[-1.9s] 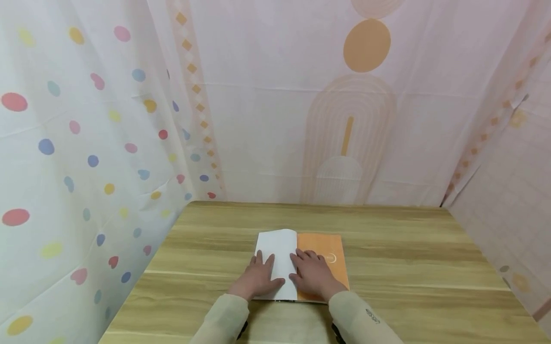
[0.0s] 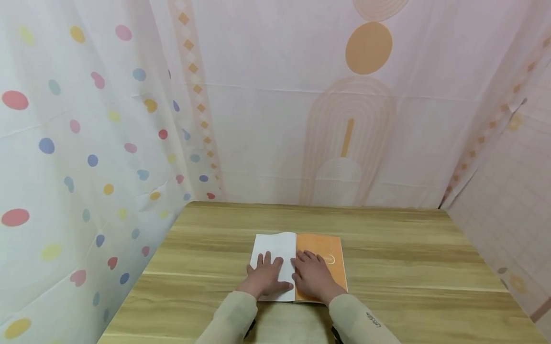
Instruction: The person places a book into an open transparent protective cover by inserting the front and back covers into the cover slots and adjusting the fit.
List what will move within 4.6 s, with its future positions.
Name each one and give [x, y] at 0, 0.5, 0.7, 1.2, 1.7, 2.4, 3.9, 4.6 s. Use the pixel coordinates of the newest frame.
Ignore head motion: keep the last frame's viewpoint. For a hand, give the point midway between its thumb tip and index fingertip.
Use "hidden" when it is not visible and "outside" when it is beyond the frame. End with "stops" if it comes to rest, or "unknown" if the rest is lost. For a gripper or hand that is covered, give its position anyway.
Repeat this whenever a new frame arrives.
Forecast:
right hand: [280, 265] [295, 259] [305, 258] [319, 257] [324, 254] [326, 253] [323, 240] [314, 233]

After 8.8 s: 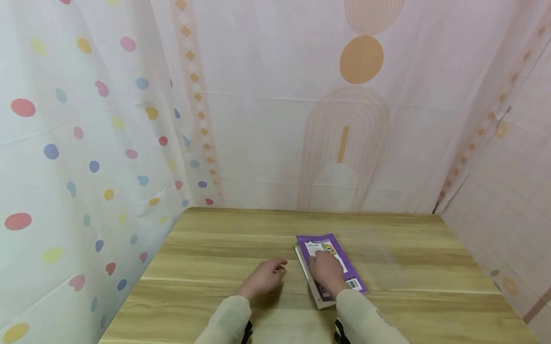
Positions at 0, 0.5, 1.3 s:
purple-covered paperback book: hidden [324, 270] [298, 273]
transparent plastic book cover: hidden [366, 262] [343, 268]

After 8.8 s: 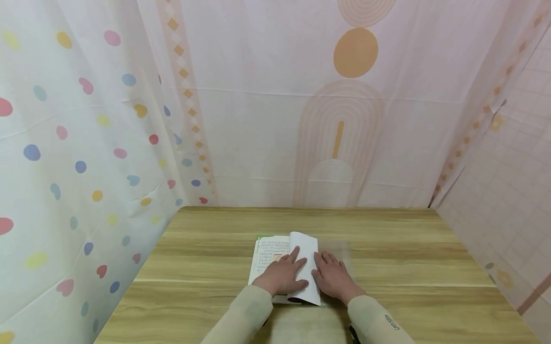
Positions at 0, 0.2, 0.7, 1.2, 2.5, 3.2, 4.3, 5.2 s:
left hand: [293, 269] [294, 270] [295, 271] [293, 270] [292, 266] [292, 263] [291, 259] [289, 257]

